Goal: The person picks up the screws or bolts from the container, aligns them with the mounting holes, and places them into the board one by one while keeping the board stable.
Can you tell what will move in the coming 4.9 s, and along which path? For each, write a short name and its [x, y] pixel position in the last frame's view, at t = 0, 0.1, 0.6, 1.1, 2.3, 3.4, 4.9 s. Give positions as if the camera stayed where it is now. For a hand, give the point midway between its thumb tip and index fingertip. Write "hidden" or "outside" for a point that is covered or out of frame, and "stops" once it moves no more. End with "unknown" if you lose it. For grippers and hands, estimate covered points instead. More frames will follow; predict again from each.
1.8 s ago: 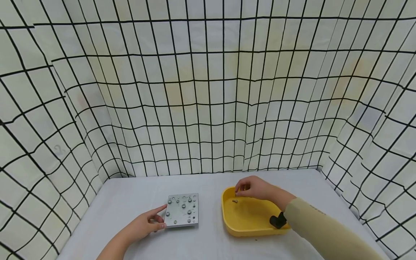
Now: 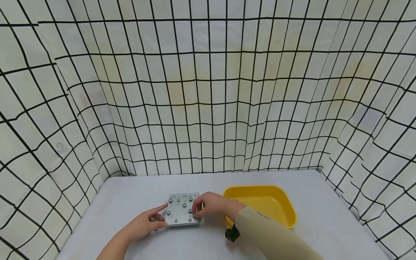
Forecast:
right hand: [187, 215] [187, 215] [186, 214] [193, 199] [231, 202] [228, 203] [231, 193]

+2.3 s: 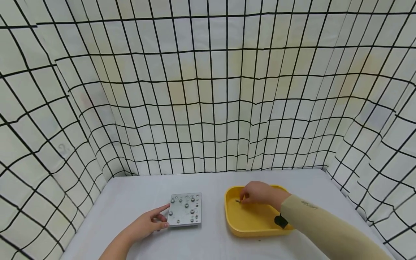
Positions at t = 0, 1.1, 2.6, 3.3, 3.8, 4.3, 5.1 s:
small silver screw: [238, 201] hidden [242, 195] [208, 194] [196, 198] [197, 204] [195, 204]
right hand: [233, 202] [230, 203] [234, 194] [201, 192] [190, 196] [190, 201] [188, 205]

